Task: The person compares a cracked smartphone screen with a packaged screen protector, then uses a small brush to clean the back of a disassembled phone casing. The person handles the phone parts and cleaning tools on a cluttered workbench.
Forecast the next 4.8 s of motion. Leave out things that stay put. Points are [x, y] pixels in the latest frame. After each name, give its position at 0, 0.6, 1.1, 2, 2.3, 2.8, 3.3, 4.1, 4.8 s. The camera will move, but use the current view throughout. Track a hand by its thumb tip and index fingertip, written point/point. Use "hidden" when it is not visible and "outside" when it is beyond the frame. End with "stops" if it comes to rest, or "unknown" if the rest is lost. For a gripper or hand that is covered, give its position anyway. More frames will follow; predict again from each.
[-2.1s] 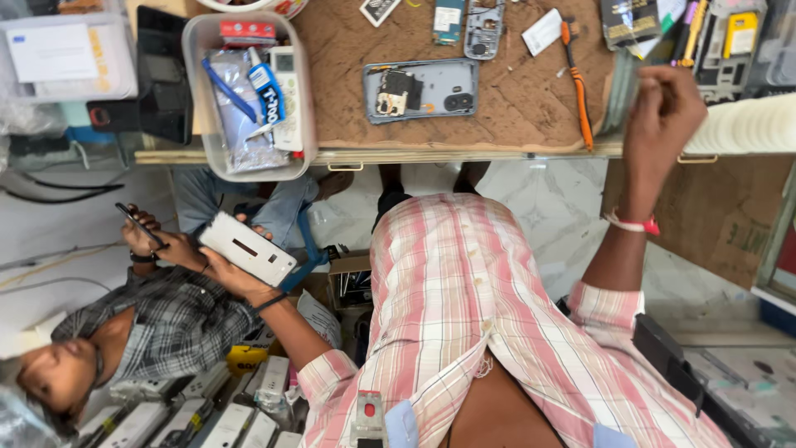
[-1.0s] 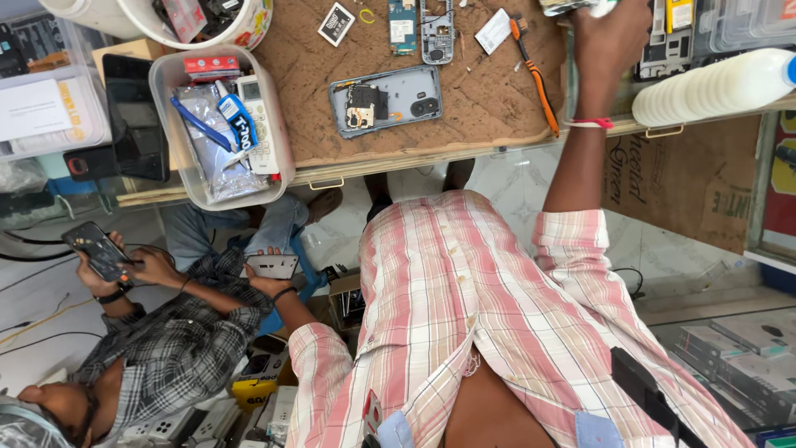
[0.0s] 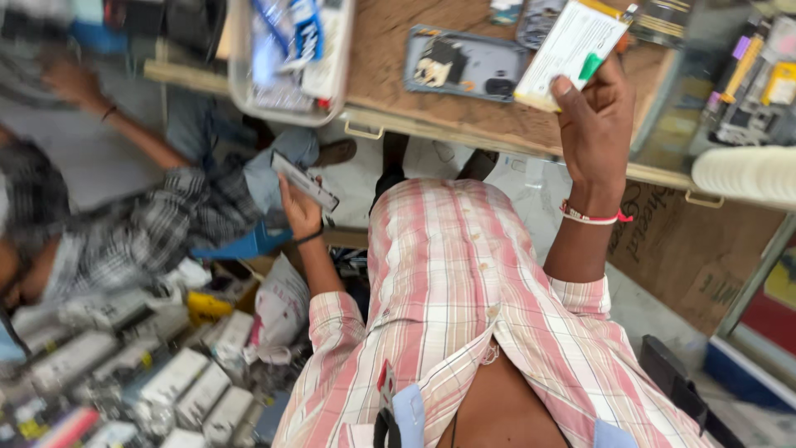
opened silver smartphone: [305, 182] [254, 191] [246, 179] [253, 189] [242, 199] [249, 193] [226, 182] stops
white phone battery with green sticker: [572, 55] [311, 176] [276, 186] [271, 191] [253, 202] [255, 190] [223, 182] stops
orange and black toothbrush: [601, 102] [601, 102] [601, 102] [601, 102] [601, 102] [601, 102] [579, 102] [647, 75] [661, 48]
left hand: [276, 171]/[282, 156] [233, 183]/[258, 143] [238, 180]/[256, 142] [234, 191]/[253, 162] [226, 191]/[228, 176] [219, 178]/[213, 177] [274, 166]/[273, 162] [450, 208]/[442, 201] [656, 230]/[671, 191]
right hand: [559, 80]/[567, 50] [329, 208]/[311, 158] [299, 199]/[273, 164] [311, 182]/[302, 153] [419, 157]/[411, 134] [619, 114]/[613, 127] [593, 131]/[620, 123] [699, 138]/[710, 120] [675, 224]/[678, 193]

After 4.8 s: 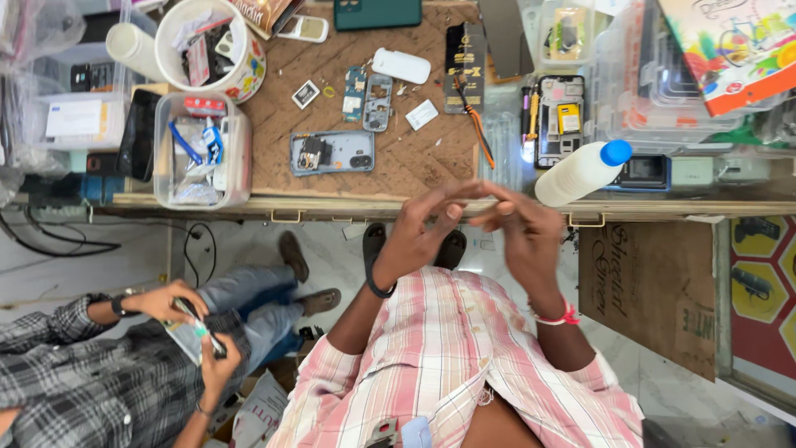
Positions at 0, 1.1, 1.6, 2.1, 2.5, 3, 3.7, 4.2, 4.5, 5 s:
left hand: [459, 210]/[473, 183] [458, 87]/[486, 129] [409, 187]/[429, 157] [332, 129]/[403, 129] [289, 107]/[352, 81] [309, 121]/[366, 102] [341, 120]/[397, 103] [405, 160]/[455, 166] [343, 119]/[374, 83] [381, 161]/[418, 120]
right hand: [494, 210]/[494, 187] [440, 175]/[482, 101] [500, 184]/[517, 176] [465, 146]/[494, 101] [277, 206]/[324, 131] [239, 232]/[304, 155] [250, 268]/[284, 176] [330, 231]/[378, 134] [346, 211]/[390, 132] [463, 166]/[509, 127]

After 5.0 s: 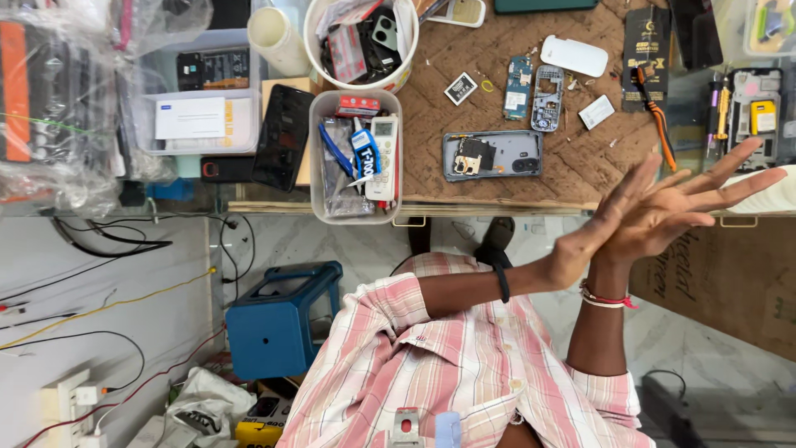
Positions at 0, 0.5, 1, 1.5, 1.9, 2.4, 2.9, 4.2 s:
left hand: [608, 215]/[640, 164] [568, 153]/[591, 99] [575, 198]/[611, 181] [589, 235]/[610, 218] [634, 239]/[691, 244] [598, 185]/[605, 153] [551, 198]/[599, 197] [452, 161]/[436, 144]
right hand: [703, 224]/[763, 182] [613, 263]/[651, 174] [562, 271]/[637, 178] [533, 257]/[528, 204] [709, 191]/[735, 134] [607, 244]/[609, 199] [644, 141]/[655, 111] [563, 92]/[558, 88]

